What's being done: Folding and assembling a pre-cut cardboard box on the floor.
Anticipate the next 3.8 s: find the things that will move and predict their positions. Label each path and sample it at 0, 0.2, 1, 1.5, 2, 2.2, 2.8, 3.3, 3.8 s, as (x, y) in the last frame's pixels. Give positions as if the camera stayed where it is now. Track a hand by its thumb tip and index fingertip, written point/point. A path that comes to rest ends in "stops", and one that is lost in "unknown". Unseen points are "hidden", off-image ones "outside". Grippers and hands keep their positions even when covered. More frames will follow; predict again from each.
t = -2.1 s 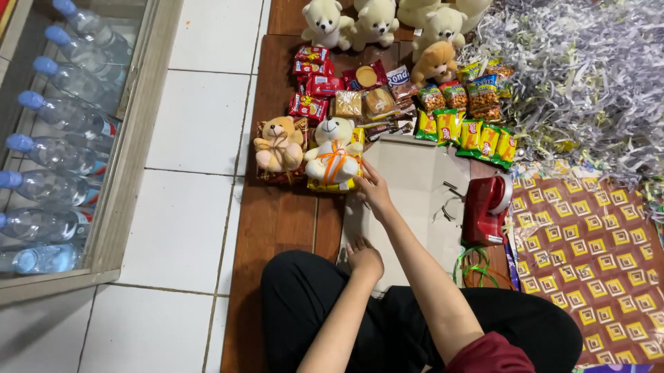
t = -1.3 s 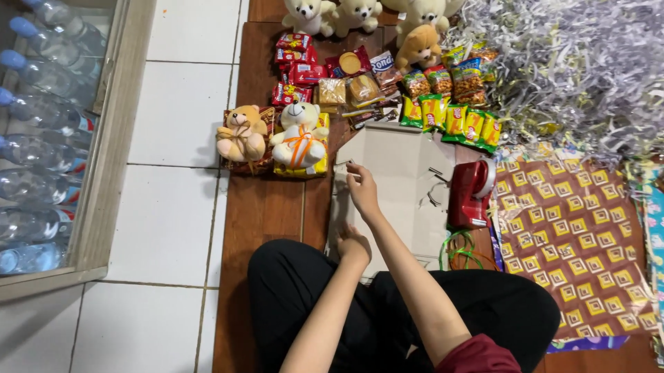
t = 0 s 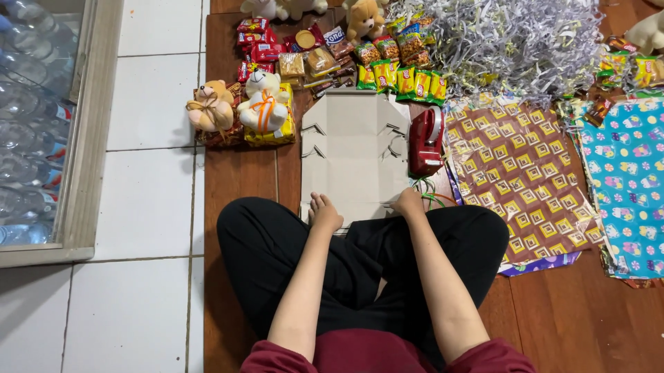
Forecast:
pre-cut cardboard box, green outside: (355, 161) (355, 160) (355, 151) (355, 149) (356, 150) (356, 151) (355, 148) stops
left hand: (338, 217)/(322, 197) (351, 224)/(327, 197) (353, 219)/(335, 188) (354, 216)/(336, 189) (354, 214)/(336, 189) (354, 213)/(337, 190) (354, 207)/(340, 191) (359, 213)/(349, 192) (322, 196)/(312, 185)
right hand: (392, 206)/(407, 198) (391, 206)/(397, 201) (401, 191)/(409, 187) (395, 193)/(399, 191) (382, 182)/(381, 191) (381, 200)/(372, 197) (375, 209)/(368, 195) (374, 192)/(370, 190) (375, 185)/(374, 189)

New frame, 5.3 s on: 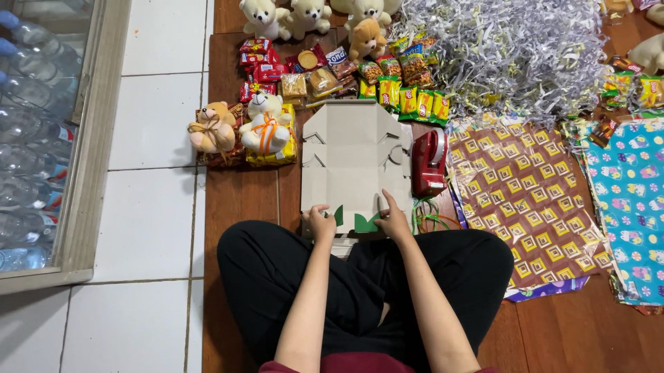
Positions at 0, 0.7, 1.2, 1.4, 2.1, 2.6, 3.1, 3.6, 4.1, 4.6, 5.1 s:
left hand: (329, 217)/(327, 210) (328, 213)/(335, 200) (343, 200)/(350, 222) (328, 196)/(340, 205) (327, 196)/(332, 203) (333, 202)/(326, 211) (344, 204)/(326, 212) (328, 218)/(321, 214) (340, 238)/(335, 206) (338, 232)/(336, 208) (343, 231)/(339, 205)
right hand: (376, 223)/(385, 192) (382, 215)/(383, 192) (388, 207)/(388, 197) (391, 204)/(394, 190) (383, 207)/(387, 192) (390, 196)/(398, 193) (388, 195)/(409, 202) (393, 212)/(410, 209) (382, 216)/(386, 207) (381, 226)/(378, 208) (381, 215)/(379, 206)

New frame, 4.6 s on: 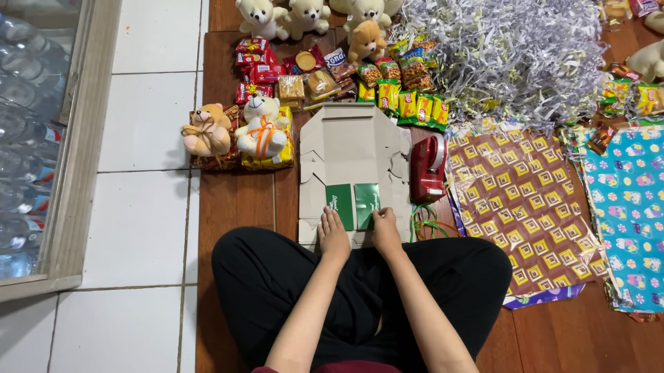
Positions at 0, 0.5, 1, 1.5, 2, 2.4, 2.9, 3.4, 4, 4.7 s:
left hand: (335, 236)/(333, 212) (340, 236)/(336, 209) (344, 240)/(335, 210) (341, 235)/(336, 199) (351, 228)/(349, 206) (347, 236)/(357, 211) (340, 231)/(349, 202) (351, 241)/(354, 215) (371, 231)/(358, 207) (372, 232)/(359, 209)
right hand: (378, 231)/(375, 212) (378, 219)/(377, 210) (380, 215)/(385, 208) (379, 210)/(385, 204) (377, 211)/(383, 204) (374, 213)/(378, 205) (378, 209)/(380, 204) (376, 217)/(378, 213) (384, 207)/(384, 202) (398, 176)/(398, 166)

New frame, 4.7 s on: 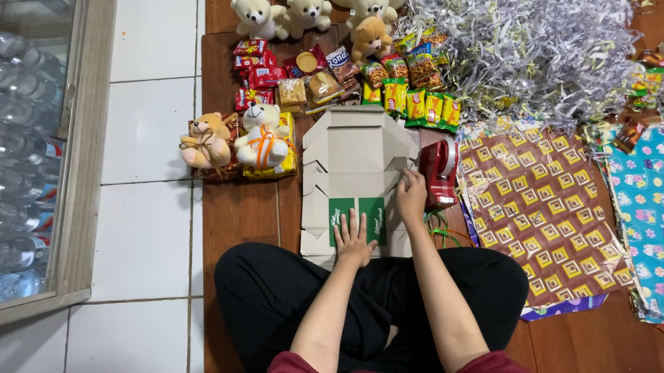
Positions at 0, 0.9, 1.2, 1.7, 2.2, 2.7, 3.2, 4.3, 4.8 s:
left hand: (377, 239)/(363, 215) (378, 237)/(364, 213) (378, 238)/(364, 213) (378, 239)/(364, 218) (378, 239)/(363, 218) (375, 241)/(361, 219) (351, 227)/(348, 226) (352, 207)/(336, 185) (362, 213)/(340, 191)
right hand: (404, 180)/(403, 170) (405, 197)/(413, 184) (387, 201)/(383, 178) (358, 200)/(375, 178) (357, 199)/(374, 177) (355, 208)/(372, 187) (346, 215)/(367, 193) (340, 224)/(366, 193) (356, 222)/(368, 195)

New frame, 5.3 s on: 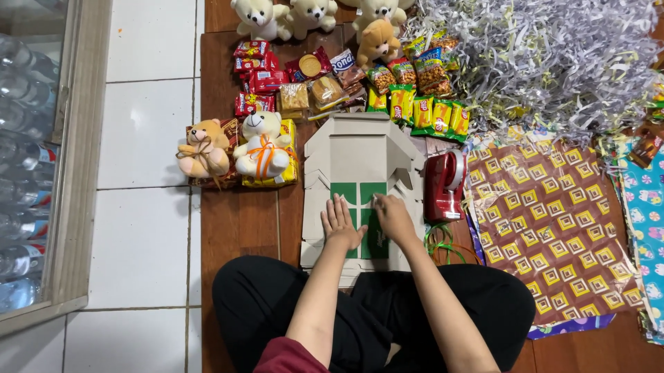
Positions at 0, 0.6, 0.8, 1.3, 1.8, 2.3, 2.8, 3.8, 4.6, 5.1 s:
right hand: (376, 207)/(375, 197) (376, 194)/(385, 180) (376, 193)/(382, 192) (411, 181)/(412, 172) (403, 178)/(415, 175) (407, 188)/(407, 174) (381, 219)/(363, 188) (387, 216)/(389, 206) (395, 204)/(401, 189) (385, 210)/(385, 184)

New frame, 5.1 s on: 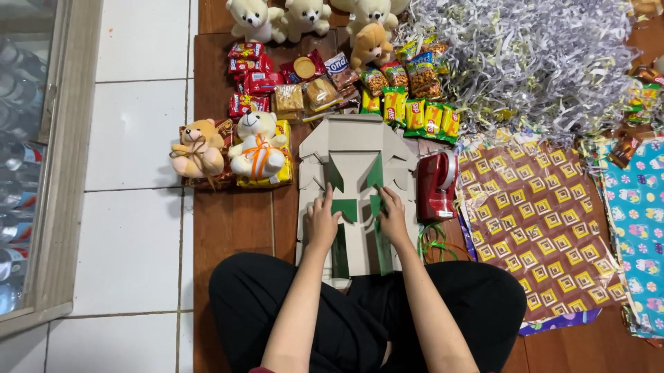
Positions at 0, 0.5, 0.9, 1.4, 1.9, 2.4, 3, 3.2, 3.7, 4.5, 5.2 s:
pre-cut cardboard box, green outside: (355, 209) (359, 205) (354, 206) (354, 211) (356, 217) (356, 210) (355, 224) (357, 226) (353, 230) (348, 207) (347, 203)
left hand: (340, 213)/(330, 185) (335, 203)/(333, 178) (334, 197)/(334, 191) (326, 183)/(326, 176) (329, 191)/(323, 192) (336, 215)/(331, 191) (357, 228)/(340, 202) (357, 228)/(341, 204) (334, 225)/(333, 205) (330, 235)/(317, 224) (335, 234)/(327, 232)
right hand: (381, 214)/(381, 187) (387, 206)/(384, 184) (382, 196)/(394, 180) (385, 192)/(391, 178) (384, 202)/(390, 190) (386, 208)/(388, 189) (369, 224)/(380, 199) (370, 225)/(380, 203) (356, 281)/(369, 218) (365, 255)/(375, 221) (373, 229)/(383, 211)

